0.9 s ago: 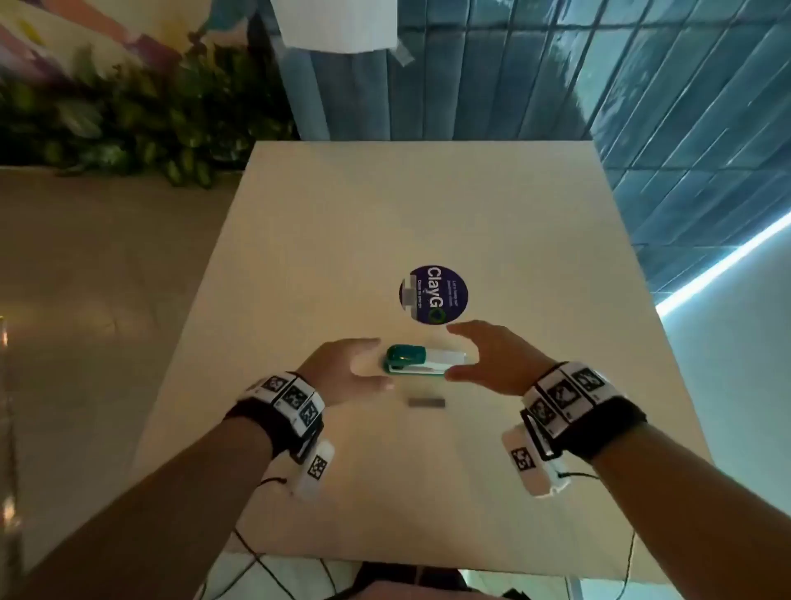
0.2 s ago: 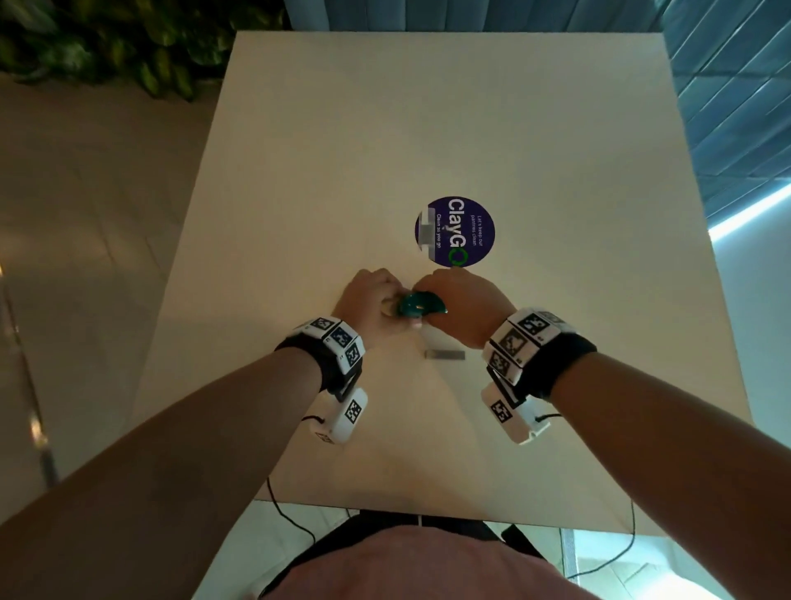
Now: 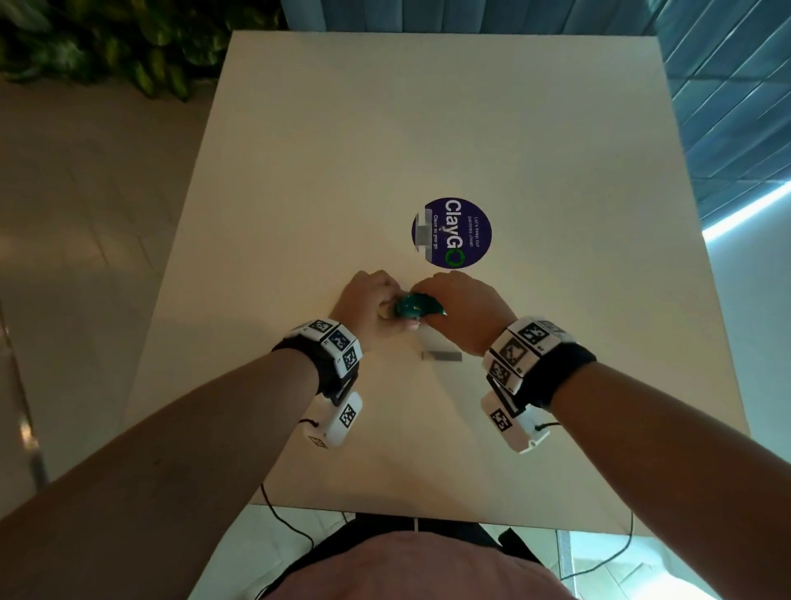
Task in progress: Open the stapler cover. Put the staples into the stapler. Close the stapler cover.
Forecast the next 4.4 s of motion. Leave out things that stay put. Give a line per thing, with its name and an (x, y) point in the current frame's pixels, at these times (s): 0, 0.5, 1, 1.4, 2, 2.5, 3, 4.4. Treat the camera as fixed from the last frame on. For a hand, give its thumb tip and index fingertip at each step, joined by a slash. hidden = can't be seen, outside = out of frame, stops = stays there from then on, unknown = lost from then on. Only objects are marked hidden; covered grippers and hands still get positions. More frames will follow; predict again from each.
green and white stapler: (425, 307) (444, 312) (445, 313) (441, 314) (441, 313) (448, 314) (448, 313) (436, 313)
strip of metal staples: (441, 356) (441, 356) (441, 356) (441, 356) (444, 357) (425, 306) hidden hidden
left hand: (418, 328)/(406, 304) (416, 323)/(411, 296) (414, 323)/(411, 296) (414, 325)/(411, 289) (447, 366)/(449, 356) (431, 311)/(434, 308) (433, 309)/(436, 308) (412, 326)/(411, 297)
right hand: (424, 311)/(413, 296) (498, 307)/(489, 281) (538, 323)/(522, 304) (495, 325)/(487, 305) (494, 324)/(486, 305) (496, 323)/(486, 304) (495, 323)/(485, 304) (470, 311)/(463, 285)

